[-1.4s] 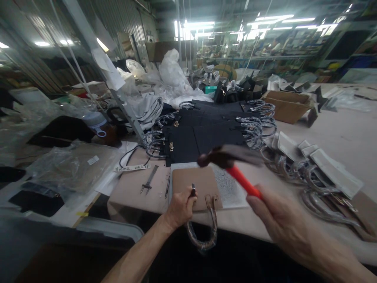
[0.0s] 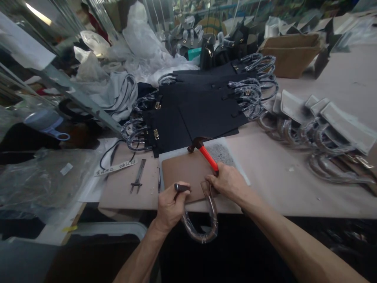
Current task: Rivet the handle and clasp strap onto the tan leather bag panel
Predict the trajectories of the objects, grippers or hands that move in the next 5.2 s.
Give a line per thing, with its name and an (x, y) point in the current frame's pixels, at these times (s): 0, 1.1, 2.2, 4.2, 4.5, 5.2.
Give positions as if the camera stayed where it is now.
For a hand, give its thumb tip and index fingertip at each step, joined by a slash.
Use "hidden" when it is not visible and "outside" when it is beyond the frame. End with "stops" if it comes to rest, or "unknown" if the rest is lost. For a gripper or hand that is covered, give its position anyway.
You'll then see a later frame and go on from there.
flat dark steel slot punch: (182, 189) (184, 184) (187, 183) hidden (155, 168) (149, 171)

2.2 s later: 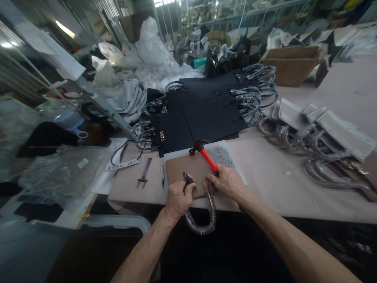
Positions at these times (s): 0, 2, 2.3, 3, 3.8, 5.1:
flat dark steel slot punch: (188, 178) hidden (160, 165) (154, 168) hidden (153, 174)
slim round metal hole punch: (163, 178) (163, 178) (163, 178) (163, 178) (162, 168) (186, 179)

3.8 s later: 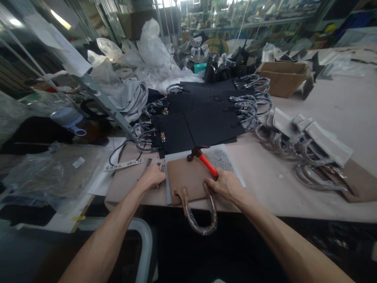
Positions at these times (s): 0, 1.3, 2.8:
slim round metal hole punch: (163, 170) (189, 181) (194, 185)
left hand: (162, 179)/(162, 179) (191, 182)/(193, 183) (194, 187)/(198, 188)

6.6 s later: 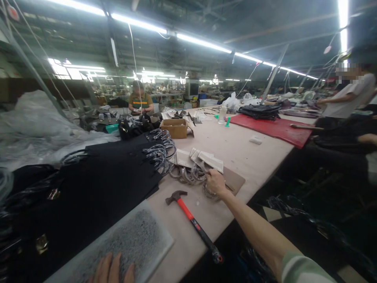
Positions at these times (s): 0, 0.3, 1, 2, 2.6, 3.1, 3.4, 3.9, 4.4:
tan leather panel with clasp strap and handle: (231, 181) (205, 150) (103, 268) (98, 268) (104, 265) stops
right hand: (205, 173)/(207, 176) (222, 162)/(222, 167) outside outside/(91, 279) outside/(92, 277) outside/(94, 276) outside/(93, 275) stops

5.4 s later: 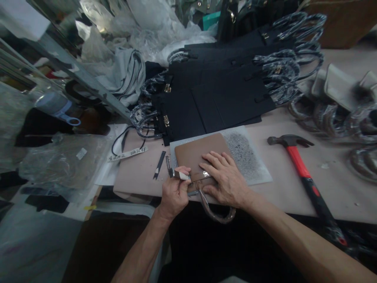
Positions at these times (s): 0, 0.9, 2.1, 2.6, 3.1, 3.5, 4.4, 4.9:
red and black claw hammer: (305, 178) (305, 178) (323, 191) (233, 182) (273, 164) (290, 156) (305, 170) (305, 170)
tan leather panel with clasp strap and handle: (203, 162) (203, 162) (203, 162) (203, 162) (203, 162) (203, 162) (203, 161) (192, 169)
two-prong punch with white-taped shank: (181, 175) (185, 176) (187, 173) (186, 177) (187, 173) (188, 175) (193, 189) (174, 188)
left hand: (186, 178)/(190, 176) (189, 180)/(193, 176) (189, 181)/(193, 178) (189, 180)/(193, 177) (189, 180)/(194, 177) (190, 180)/(194, 174) (189, 184)/(193, 180) (174, 185)/(177, 180)
right hand: (203, 188)/(200, 165) (205, 190)/(202, 168) (301, 167)/(312, 168) (242, 204)/(259, 208) unknown

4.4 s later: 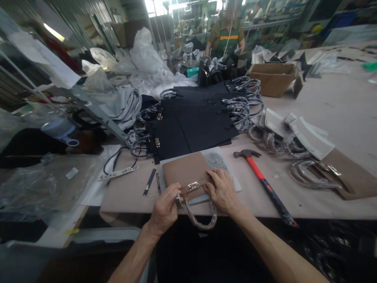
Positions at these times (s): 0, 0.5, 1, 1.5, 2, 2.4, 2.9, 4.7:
tan leather panel with clasp strap and handle: (188, 175) (178, 183) (174, 188) (176, 184) (176, 184) (176, 184) (178, 185) hidden
two-prong punch with white-taped shank: (178, 197) (163, 198) (173, 184) (175, 182) (175, 183) (182, 189) (175, 182) (169, 191)
left hand: (176, 195)/(179, 191) (163, 196)/(166, 192) (178, 186)/(180, 183) (183, 185)/(185, 181) (184, 186)/(186, 181) (188, 190)/(190, 186) (184, 185)/(185, 181) (179, 195)/(181, 191)
right hand: (210, 183)/(207, 173) (196, 193)/(197, 182) (197, 194)/(195, 184) (201, 197)/(198, 184) (202, 201)/(201, 189) (204, 200)/(202, 191) (200, 205)/(200, 206) unknown

